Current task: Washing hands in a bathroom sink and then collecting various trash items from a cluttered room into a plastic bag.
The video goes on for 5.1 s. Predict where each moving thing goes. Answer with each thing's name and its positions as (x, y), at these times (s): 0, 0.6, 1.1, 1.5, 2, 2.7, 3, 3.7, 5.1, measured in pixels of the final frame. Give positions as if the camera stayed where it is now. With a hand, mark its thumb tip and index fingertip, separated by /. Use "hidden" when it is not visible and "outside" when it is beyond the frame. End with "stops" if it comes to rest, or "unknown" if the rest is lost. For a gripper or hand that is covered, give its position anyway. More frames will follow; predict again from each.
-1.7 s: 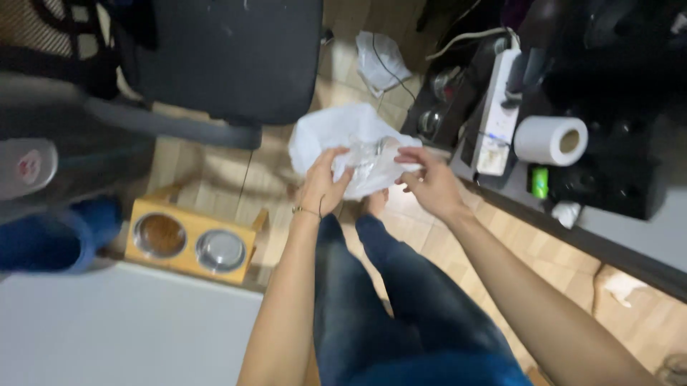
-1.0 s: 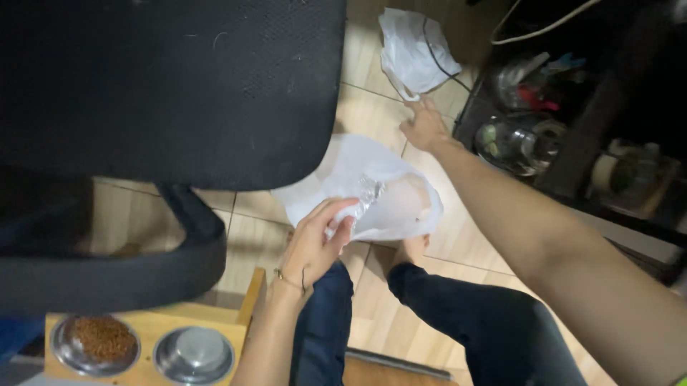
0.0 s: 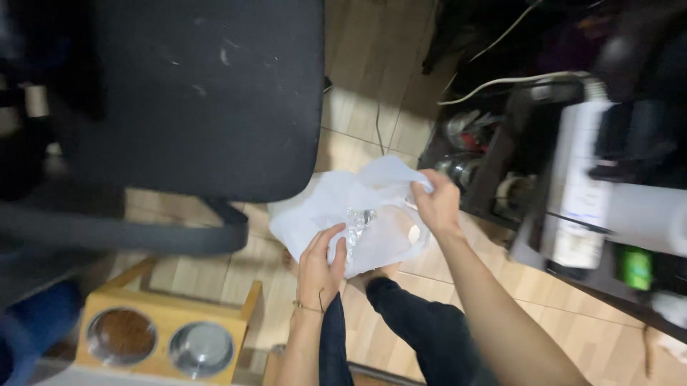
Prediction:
large white plastic trash bag: (341, 220) outside hidden outside hidden hidden hidden hidden outside
small crumpled white plastic bag: (392, 180) outside (461, 372) hidden hidden hidden hidden hidden hidden
black mesh office chair: (182, 102) (182, 102) (182, 102) (182, 102) (182, 102) (182, 102) (119, 51) outside outside
left hand: (343, 239)/(343, 223) outside unknown
right hand: (418, 184)/(422, 171) outside (361, 383)/(348, 352) outside unknown

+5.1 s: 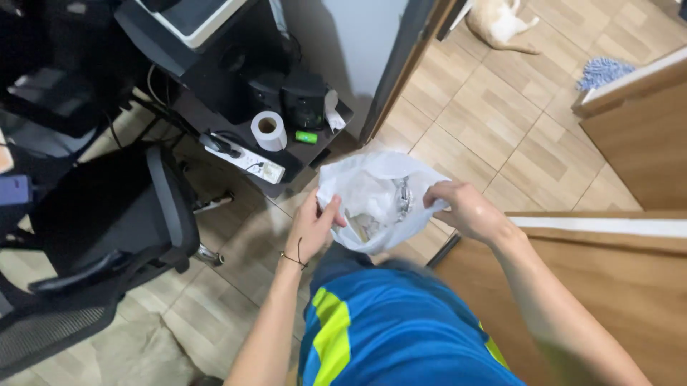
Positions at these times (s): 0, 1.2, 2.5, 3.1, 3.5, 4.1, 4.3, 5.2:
large white plastic trash bag: (378, 199) (369, 189) (395, 333) (310, 303) outside outside outside outside
crumpled white tissue: (333, 112) (362, 127) hidden hidden hidden hidden hidden hidden
left hand: (340, 201)/(340, 198) (350, 221)/(343, 219) (326, 379)/(329, 368) (281, 363)/(283, 356) outside outside outside outside
right hand: (437, 214)/(428, 201) (364, 119)/(370, 120) (459, 258)/(442, 271) (346, 209)/(327, 205) (265, 289)/(248, 284) outside outside outside

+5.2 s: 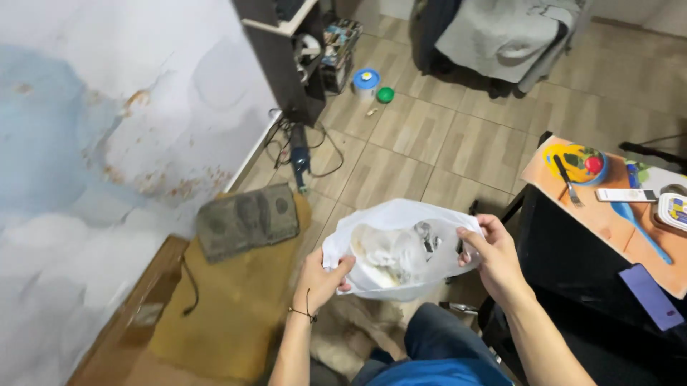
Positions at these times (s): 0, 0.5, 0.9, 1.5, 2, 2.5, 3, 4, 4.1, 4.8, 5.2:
large white plastic trash bag: (399, 249) (406, 143) (423, 67) outside outside outside outside outside outside outside outside
left hand: (352, 259)/(349, 256) (364, 127)/(371, 133) (392, 54)/(394, 61) outside outside outside outside outside outside outside outside
right hand: (462, 231)/(465, 223) (469, 119)/(465, 118) (474, 60)/(476, 43) outside outside outside outside outside outside outside outside

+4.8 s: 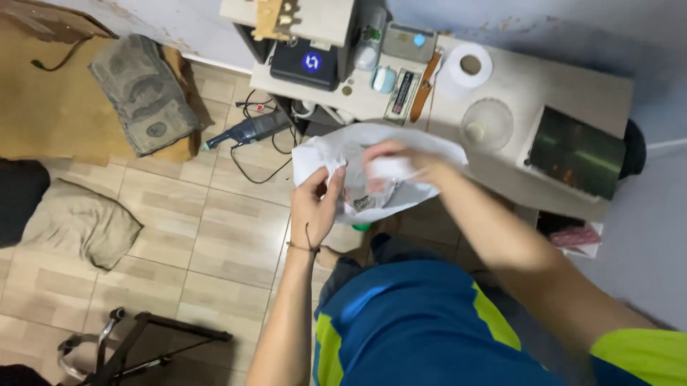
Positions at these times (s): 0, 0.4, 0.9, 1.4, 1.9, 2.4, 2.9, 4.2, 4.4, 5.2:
large white plastic trash bag: (370, 174) (334, 216) (347, 203) (392, 171) (402, 170) (398, 180) (410, 183) (290, 286) (302, 292) (375, 229)
white toilet paper roll: (467, 69) (467, 69) (461, 70) (488, 42) (497, 57) stops
clear ribbed glass bowl: (486, 124) (486, 124) (486, 124) (486, 124) (492, 122) (544, 84) (562, 70) (541, 106) (541, 106) (527, 95)
left hand: (343, 172)/(347, 171) (319, 195)/(319, 206) (322, 201)/(328, 196) (351, 190)/(352, 188) (364, 183)/(364, 179) (365, 192)/(364, 188) (367, 196)/(367, 190) (307, 269)/(297, 263) (315, 271)/(301, 263) (359, 240)/(343, 234)
right hand: (374, 162)/(368, 164) (333, 194)/(344, 178) (468, 88)/(466, 39) (497, 38)/(491, 20) (481, 102)/(499, 57) (498, 120)/(553, 65) (508, 114)/(574, 57) (323, 277)/(319, 269) (399, 212)/(391, 202) (531, 105)/(525, 106)

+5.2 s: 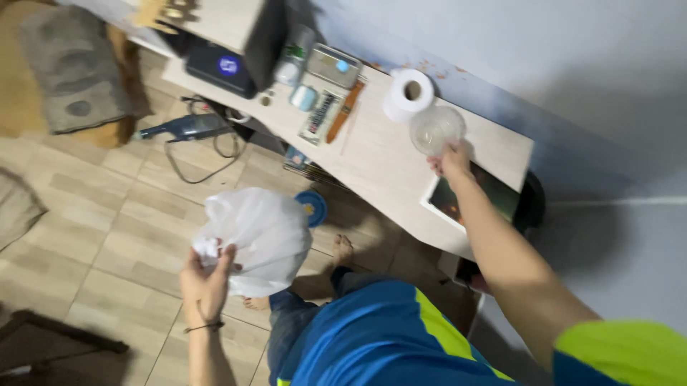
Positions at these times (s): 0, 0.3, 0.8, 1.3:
large white plastic trash bag: (255, 240) (225, 245) (62, 353) outside
clear ribbed glass bowl: (437, 131) (373, 154) (152, 212) outside
left hand: (232, 249)/(219, 241) (216, 267)/(200, 257) (61, 348)/(55, 337) outside
right hand: (445, 142)/(442, 143) (391, 159)/(388, 158) (201, 195)/(205, 193) (9, 160)/(21, 163)

